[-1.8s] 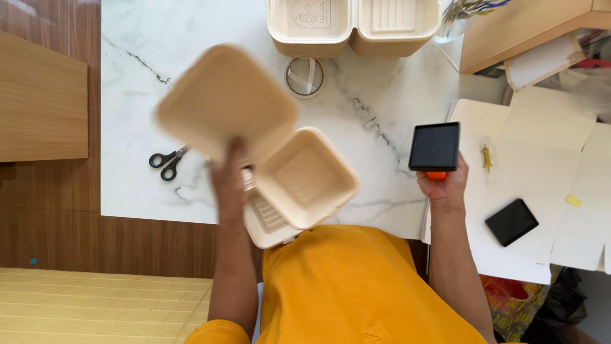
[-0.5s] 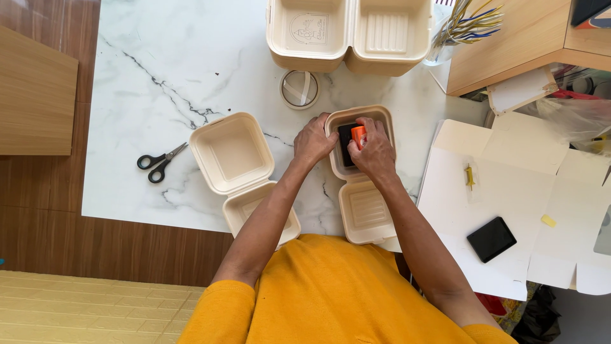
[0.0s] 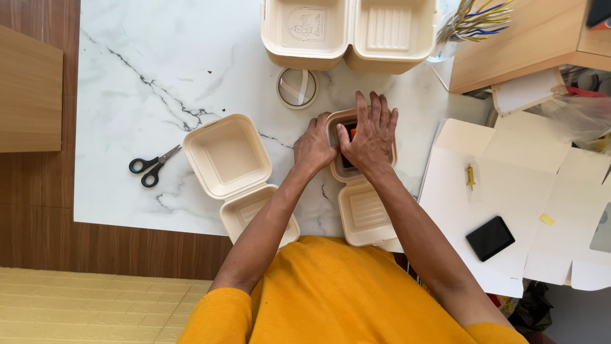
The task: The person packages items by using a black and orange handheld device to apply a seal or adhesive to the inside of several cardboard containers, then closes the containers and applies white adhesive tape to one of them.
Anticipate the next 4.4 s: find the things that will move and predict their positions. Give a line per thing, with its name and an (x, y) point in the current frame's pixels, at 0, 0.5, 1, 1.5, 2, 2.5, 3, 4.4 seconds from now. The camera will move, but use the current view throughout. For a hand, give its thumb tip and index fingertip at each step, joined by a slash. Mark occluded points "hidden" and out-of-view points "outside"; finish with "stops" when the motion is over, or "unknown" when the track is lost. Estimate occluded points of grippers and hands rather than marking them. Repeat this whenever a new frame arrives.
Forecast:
black and orange hand stamp: (351, 140) (347, 134) (346, 125) (347, 124) (374, 129) (435, 208) (392, 194) (390, 182)
beige clamshell container: (365, 182) (365, 179) (366, 174) (364, 174) (358, 165) (358, 13) stops
left hand: (341, 136)/(329, 114) (340, 126)/(335, 117) (341, 128)/(335, 119) (337, 126)/(330, 114) (324, 118)/(326, 107) (291, 39)/(285, 33) (269, 51)/(251, 30) (227, 175)/(212, 146)
right hand: (339, 128)/(359, 93) (342, 128)/(357, 89) (347, 126)/(346, 90) (346, 130)/(351, 85) (379, 136)/(402, 88) (454, 201)/(480, 181) (406, 186)/(405, 174) (408, 172)/(403, 170)

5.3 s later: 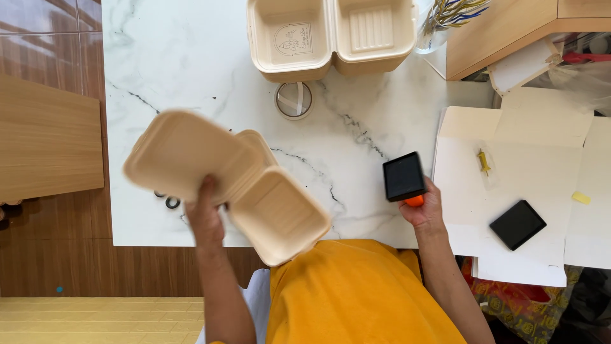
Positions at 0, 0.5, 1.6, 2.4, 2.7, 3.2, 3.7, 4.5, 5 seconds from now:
black and orange hand stamp: (406, 180) (413, 147) (364, 140) (358, 134) (357, 132) (351, 132) (357, 146) (402, 198) (391, 197)
beige clamshell container: (244, 184) (374, 176) (376, 178) (365, 188) (365, 184) (362, 182) (368, 189) (336, 38) (338, 38)
left hand: (213, 179)/(215, 171) (347, 155)/(318, 143) (354, 142)/(339, 124) (347, 142)/(342, 128) (348, 141)/(341, 129) (345, 153)/(337, 136) (335, 150)/(334, 138) (291, 66)/(267, 57) (261, 117)/(255, 109)
right hand: (420, 171)/(412, 169) (424, 147)/(436, 119) (362, 144)/(371, 118) (348, 136)/(367, 98) (349, 135)/(367, 95) (348, 141)/(357, 103) (355, 144)/(371, 110) (426, 185)/(417, 171) (413, 183)/(402, 176)

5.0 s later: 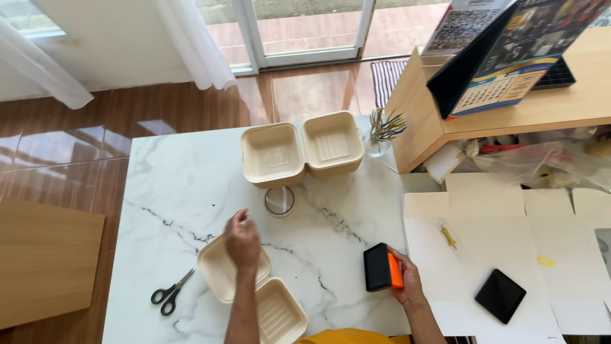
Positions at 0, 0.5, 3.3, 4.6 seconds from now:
black and orange hand stamp: (383, 269) (379, 271) (397, 265) (331, 220)
beige clamshell container: (256, 289) (251, 291) (314, 242) (351, 250)
left hand: (249, 218)/(244, 211) (215, 239)/(214, 236) (290, 252)/(289, 238) (315, 220)/(309, 209)
right hand: (398, 250)/(387, 246) (391, 251)/(380, 247) (409, 255)/(395, 241) (333, 228)/(330, 200)

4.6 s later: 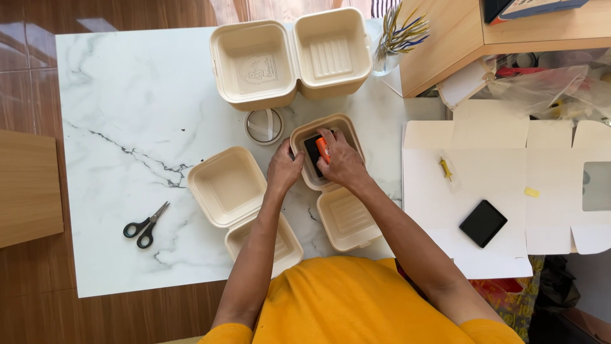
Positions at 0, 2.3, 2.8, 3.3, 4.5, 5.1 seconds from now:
black and orange hand stamp: (320, 152) hidden hidden (351, 151) (360, 209) (363, 201)
beige clamshell container: (338, 184) hidden hidden hidden (286, 46) (286, 46)

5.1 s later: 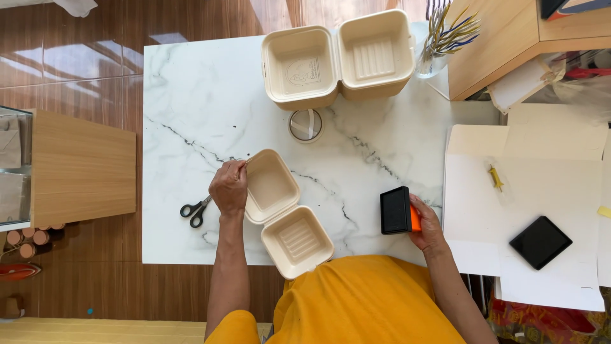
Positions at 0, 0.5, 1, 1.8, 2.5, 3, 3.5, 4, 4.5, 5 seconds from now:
black and orange hand stamp: (400, 211) (400, 209) (399, 211) (398, 211) (401, 208) (448, 163) (370, 164) (355, 171) (351, 165) (351, 161)
beige clamshell container: (281, 214) (280, 214) (280, 217) (278, 216) (293, 220) (330, 189) (382, 199) (381, 202) (383, 197) (383, 196)
left hand: (242, 165)/(243, 164) (248, 160)/(245, 157) (248, 165)/(247, 163) (254, 207)/(248, 202) (268, 216)/(273, 211) (301, 182)/(292, 177) (340, 179)/(318, 166) (330, 163)/(327, 148) (340, 164)/(329, 153) (341, 153)/(336, 153)
right hand: (412, 196)/(403, 192) (412, 194)/(404, 189) (410, 195)/(401, 191) (410, 195)/(402, 192) (413, 193)/(406, 193) (470, 164)/(460, 156) (371, 166)/(375, 143) (358, 177)/(356, 152) (339, 161)/(341, 130) (350, 159)/(341, 126)

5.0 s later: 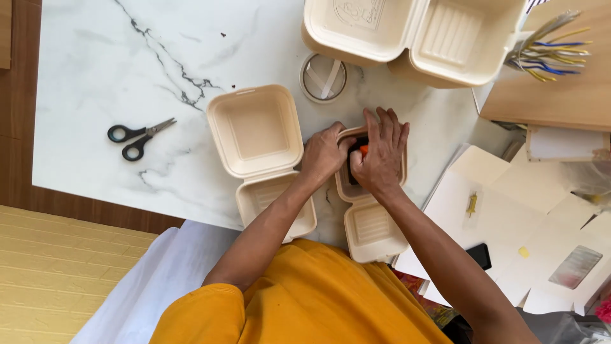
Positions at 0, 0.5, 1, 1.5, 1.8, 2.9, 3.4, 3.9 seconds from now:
black and orange hand stamp: (360, 155) (358, 144) (357, 152) (481, 250) (411, 231) (408, 179) (360, 143) (360, 140)
beige clamshell container: (372, 199) (369, 201) (364, 203) (393, 138) (395, 32) (404, 13) stops
beige clamshell container: (268, 176) (268, 176) (268, 176) (268, 176) (268, 176) (355, 185) (354, 182) (354, 180)
left hand: (351, 138)/(343, 134) (353, 139)/(343, 136) (346, 142)/(344, 134) (335, 92)/(340, 85) (324, 30)/(310, 27) (354, 117)/(353, 110) (351, 109)/(347, 104) (351, 121)/(346, 101)
right hand: (359, 150)/(368, 109) (360, 149)/(364, 110) (356, 157)/(364, 120) (504, 252)/(541, 219) (436, 235)/(446, 213) (412, 181)/(435, 163) (357, 146)/(373, 121) (354, 133)/(379, 105)

